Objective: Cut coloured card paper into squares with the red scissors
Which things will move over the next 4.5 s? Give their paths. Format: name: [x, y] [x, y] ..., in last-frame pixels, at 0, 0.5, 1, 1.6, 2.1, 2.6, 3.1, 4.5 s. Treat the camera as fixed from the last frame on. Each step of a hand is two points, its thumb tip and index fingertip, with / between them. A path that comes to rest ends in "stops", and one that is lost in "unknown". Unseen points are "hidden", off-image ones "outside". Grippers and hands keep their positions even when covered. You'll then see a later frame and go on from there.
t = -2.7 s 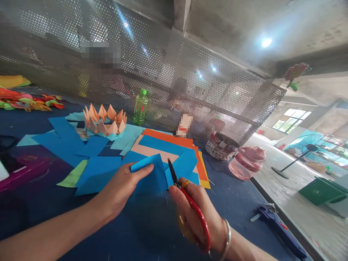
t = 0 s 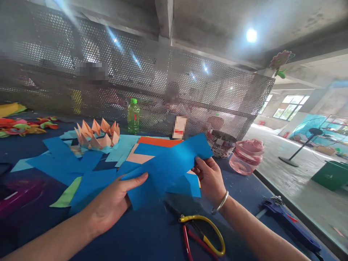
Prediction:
blue card square: [142, 190] [141, 186] [140, 184] [150, 197] [158, 187] stops
blue card strip: [174, 164] [165, 169] [166, 164] [172, 178] [171, 182] [172, 185] [172, 186] [169, 184]
left hand: [154, 173]/[158, 170] [153, 176]/[156, 171] [149, 171]/[151, 171] [159, 194]/[164, 197] [155, 184]/[157, 171] [155, 186]/[162, 182] [157, 187]/[164, 183] [154, 180]/[161, 177]
right hand: [196, 156]/[198, 158] [169, 182]/[171, 189] [189, 161]/[188, 167] [163, 194]/[166, 194] [176, 177]/[178, 180] [172, 182]/[170, 183] [170, 183]/[167, 182] [173, 184]/[171, 176]

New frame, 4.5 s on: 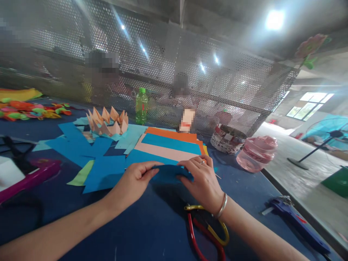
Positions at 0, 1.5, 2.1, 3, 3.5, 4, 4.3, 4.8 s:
blue card square: [164, 174] [163, 192] [160, 192] [161, 188] [157, 190] [157, 190] stops
blue card strip: [175, 173] [177, 192] [174, 190] [177, 185] [170, 196] [170, 196] [170, 199] [171, 199]
left hand: [162, 168]/[168, 166] [174, 180]/[174, 183] [169, 178]/[164, 180] [173, 179]/[173, 174] [173, 186]/[178, 174] [173, 186]/[177, 173] [174, 187]/[179, 173] [174, 192]/[179, 178]
right hand: [179, 173]/[178, 166] [181, 189]/[182, 191] [179, 181]/[176, 182] [170, 189]/[173, 164] [160, 210]/[155, 170] [161, 208]/[154, 171] [160, 212]/[156, 170] [162, 211]/[155, 171]

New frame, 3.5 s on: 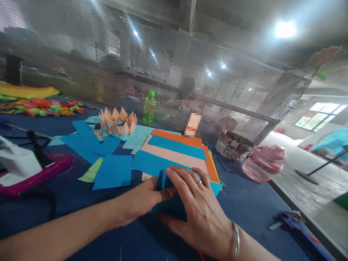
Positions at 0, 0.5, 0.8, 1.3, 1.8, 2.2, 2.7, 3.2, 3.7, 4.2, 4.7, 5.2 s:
blue card strip: [177, 199] [177, 199] [177, 202] [178, 202] [178, 202] [179, 202] [181, 157] [189, 164] [190, 167] [191, 169] [193, 171] [195, 172]
left hand: [180, 190]/[185, 178] [181, 190]/[184, 176] [182, 191]/[186, 177] [181, 195]/[187, 182] [181, 198]/[187, 179] [182, 191]/[185, 179] [172, 162]/[167, 160] [177, 166]/[174, 174] [175, 167]/[178, 159] [175, 168]/[179, 160] [174, 168]/[180, 166] [166, 159]/[167, 168]
right hand: [166, 213]/[164, 172] [167, 210]/[163, 173] [166, 215]/[164, 172] [168, 214]/[164, 172] [166, 218]/[165, 172] [163, 219]/[165, 174] [177, 181]/[173, 197] [183, 174]/[185, 191] [185, 173]/[186, 186] [182, 174]/[187, 192] [179, 179]/[186, 195] [180, 179]/[187, 196]

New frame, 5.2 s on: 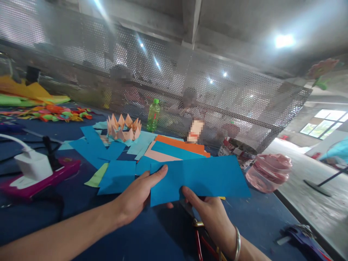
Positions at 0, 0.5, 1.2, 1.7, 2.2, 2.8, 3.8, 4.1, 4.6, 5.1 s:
red and yellow handled scissors: [202, 236] [202, 236] [202, 236] [202, 236] [202, 236] [199, 229] [192, 204] [189, 203] [184, 201] [185, 201]
blue card strip: [198, 179] [198, 180] [196, 179] [189, 174] [188, 175] [180, 162] [170, 148] [172, 147] [177, 152] hidden
left hand: [170, 166]/[171, 175] [173, 166]/[180, 174] [176, 169]/[179, 167] [178, 170]/[178, 177] [180, 173]/[181, 179] [170, 160]/[172, 159] [154, 147]/[160, 147] [155, 148]/[161, 148] [160, 152]/[166, 156] unknown
right hand: [183, 187]/[190, 204] [184, 187]/[192, 205] [188, 181]/[192, 196] [183, 196]/[182, 177] [181, 203]/[181, 174] [206, 233]/[205, 233] [182, 205]/[183, 198] [182, 203]/[181, 202] [173, 203]/[176, 196] [174, 200]/[179, 201]

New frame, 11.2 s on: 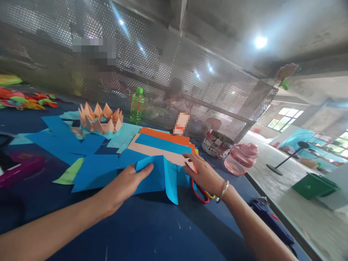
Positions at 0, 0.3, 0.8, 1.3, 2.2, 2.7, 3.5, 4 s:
blue card square: [150, 174] [153, 179] [141, 159] [149, 174] hidden hidden hidden hidden
blue card strip: [171, 181] [172, 188] [175, 160] [170, 170] [170, 172] [162, 167] [164, 178] [166, 179]
left hand: [157, 161]/[161, 161] [162, 166]/[167, 166] [152, 147]/[155, 144] [161, 167]/[161, 174] [162, 166]/[162, 150] [157, 165]/[155, 164] [162, 180]/[162, 183] [161, 180]/[163, 181]
right hand: [185, 166]/[182, 156] [165, 189]/[169, 154] [187, 156]/[184, 159] [179, 166]/[177, 162] [166, 179]/[168, 175] [182, 166]/[188, 151] [169, 183]/[169, 178] [169, 182]/[169, 173]

